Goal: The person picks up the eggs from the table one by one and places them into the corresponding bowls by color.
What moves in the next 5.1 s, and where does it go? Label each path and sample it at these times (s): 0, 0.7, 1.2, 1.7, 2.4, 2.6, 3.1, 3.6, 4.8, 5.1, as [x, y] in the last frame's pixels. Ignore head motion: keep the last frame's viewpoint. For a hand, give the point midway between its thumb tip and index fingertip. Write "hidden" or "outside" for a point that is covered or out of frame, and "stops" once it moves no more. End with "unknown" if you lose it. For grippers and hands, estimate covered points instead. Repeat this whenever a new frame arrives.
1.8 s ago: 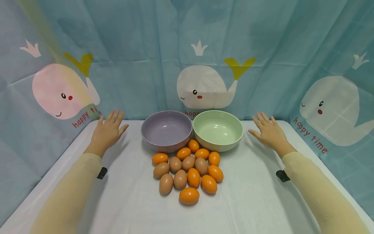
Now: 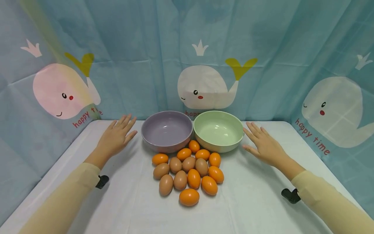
left hand: [131, 126] [134, 129] [135, 128] [135, 125] [136, 125] [137, 125] [137, 128] stops
right hand: [241, 139] [235, 145] [230, 150] [228, 153] [222, 162] [221, 164] [218, 171] [216, 176] [217, 174] [218, 168]

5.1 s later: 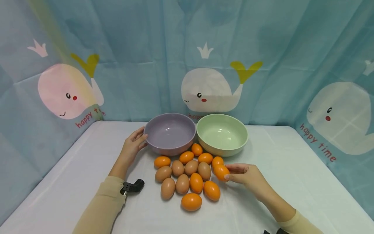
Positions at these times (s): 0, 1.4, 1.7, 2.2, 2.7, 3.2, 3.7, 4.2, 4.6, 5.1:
orange egg: [221, 172] [213, 131] [210, 131] [209, 134] stops
right hand: [221, 172] [212, 131] [209, 130] [208, 132] [208, 135] [209, 132] [216, 135] [218, 155] [215, 167] [212, 177]

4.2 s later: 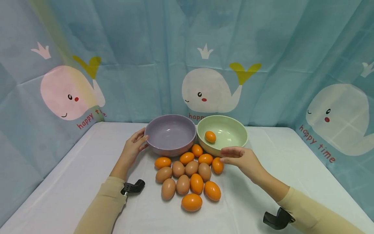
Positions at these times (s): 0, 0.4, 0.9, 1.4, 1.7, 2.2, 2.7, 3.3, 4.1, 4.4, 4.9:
orange egg: [212, 191] [212, 191] [212, 191] [212, 191] [212, 191] [215, 186] [220, 167] [222, 145] [221, 132] [221, 132] [220, 129]
right hand: [218, 155] [215, 168] [212, 178] [209, 187] [208, 190] [211, 184] [217, 164] [220, 142] [219, 129] [218, 128] [218, 126]

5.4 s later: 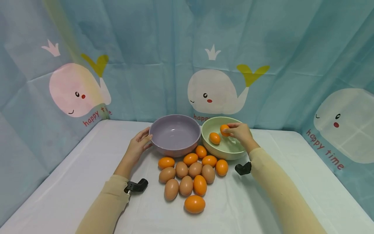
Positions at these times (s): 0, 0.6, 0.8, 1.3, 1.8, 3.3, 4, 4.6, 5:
right hand: [223, 127] [222, 130] [222, 131] [222, 133] [223, 130] [227, 157] [227, 167] [223, 168] [221, 167]

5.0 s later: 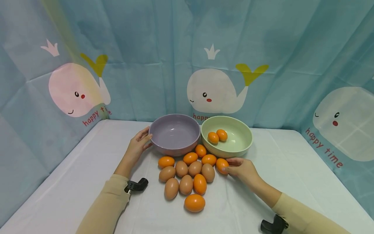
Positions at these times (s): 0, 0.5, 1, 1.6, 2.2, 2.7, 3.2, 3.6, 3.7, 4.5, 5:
orange egg: [223, 166] [224, 168] [228, 150] [227, 138] [222, 136] [221, 138] [221, 140] stops
right hand: [221, 166] [222, 167] [227, 149] [224, 137] [221, 136] [220, 137] [219, 138] [219, 137] [220, 135] [211, 145] [211, 161]

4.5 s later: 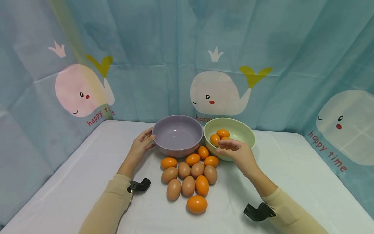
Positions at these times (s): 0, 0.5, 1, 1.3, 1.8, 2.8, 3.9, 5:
brown egg: [210, 174] [210, 174] [210, 174] [210, 174] [210, 174] [212, 173] [193, 139] [173, 138]
right hand: [214, 147] [213, 162] [212, 169] [211, 172] [209, 173] [210, 171] [190, 137] [169, 137]

